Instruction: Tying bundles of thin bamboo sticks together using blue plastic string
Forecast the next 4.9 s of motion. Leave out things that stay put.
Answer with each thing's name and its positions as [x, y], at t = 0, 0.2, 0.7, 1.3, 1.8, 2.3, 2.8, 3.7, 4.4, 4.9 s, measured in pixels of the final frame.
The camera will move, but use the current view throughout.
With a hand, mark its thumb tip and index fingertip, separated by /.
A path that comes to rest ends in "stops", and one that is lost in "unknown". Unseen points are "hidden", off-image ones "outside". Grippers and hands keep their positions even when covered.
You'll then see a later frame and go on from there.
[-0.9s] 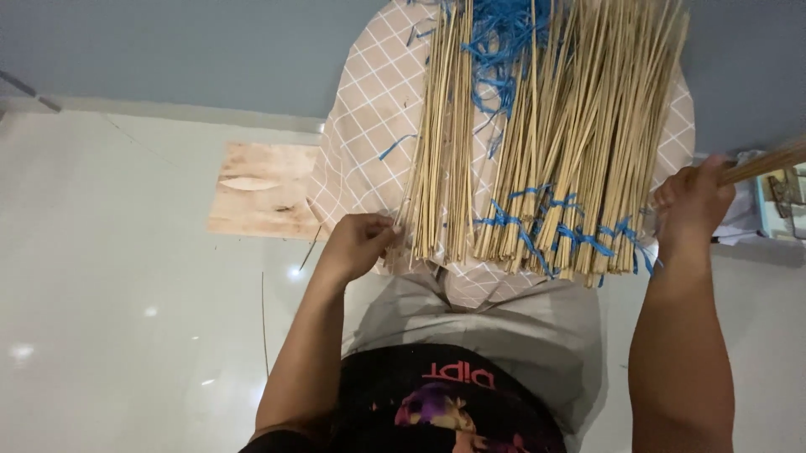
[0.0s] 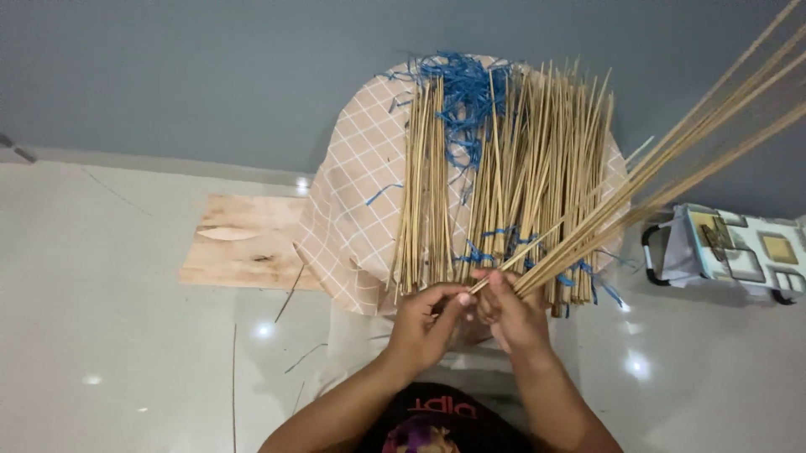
bunch of thin bamboo sticks: [649, 176] [635, 162] [734, 237] [700, 190] [708, 158] [706, 168] [713, 165] [726, 148] [395, 184] [378, 207]
left hand: [464, 299]/[472, 290] [459, 301]/[466, 290] [379, 268]/[373, 273] [378, 252]/[372, 270] [388, 149]/[384, 150] [382, 148]/[378, 150] [367, 153]/[326, 125] [103, 73]/[107, 45] [346, 201]/[361, 192] [457, 319]/[453, 302]
right hand: [497, 274]/[475, 275] [482, 271]/[466, 274] [669, 232]/[650, 247] [649, 201]/[639, 218] [633, 205]/[636, 214] [635, 207]/[629, 229] [633, 206]/[624, 231] [636, 206]/[627, 230] [414, 370]/[411, 372] [409, 387]/[417, 377]

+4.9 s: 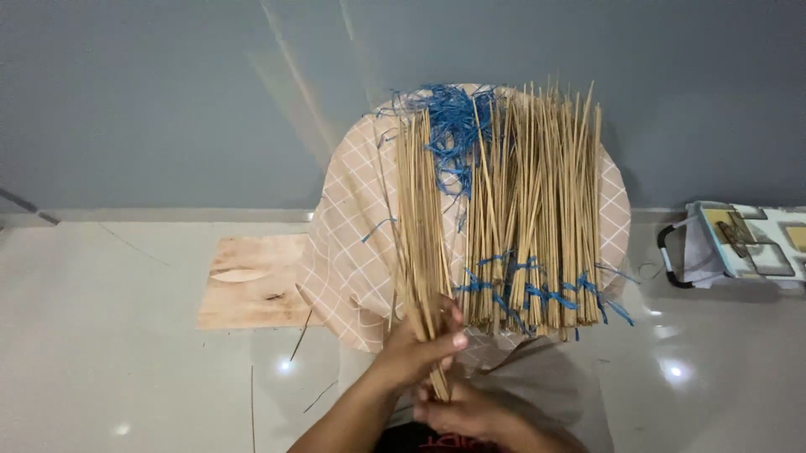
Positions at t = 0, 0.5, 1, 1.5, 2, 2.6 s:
bunch of thin bamboo sticks: [378, 233] [263, 240] [221, 151] [302, 134] [441, 208] [527, 203]
left hand: [462, 342]/[458, 324] [397, 300]/[396, 330] [368, 235]/[377, 258] [375, 221]/[381, 252] [466, 329]/[469, 335] [399, 322]/[393, 334]
right hand: [421, 413]/[428, 402] [433, 375]/[425, 371] [436, 374]/[429, 334] [436, 383]/[423, 369] [442, 398]/[431, 389] [481, 346]/[485, 370]

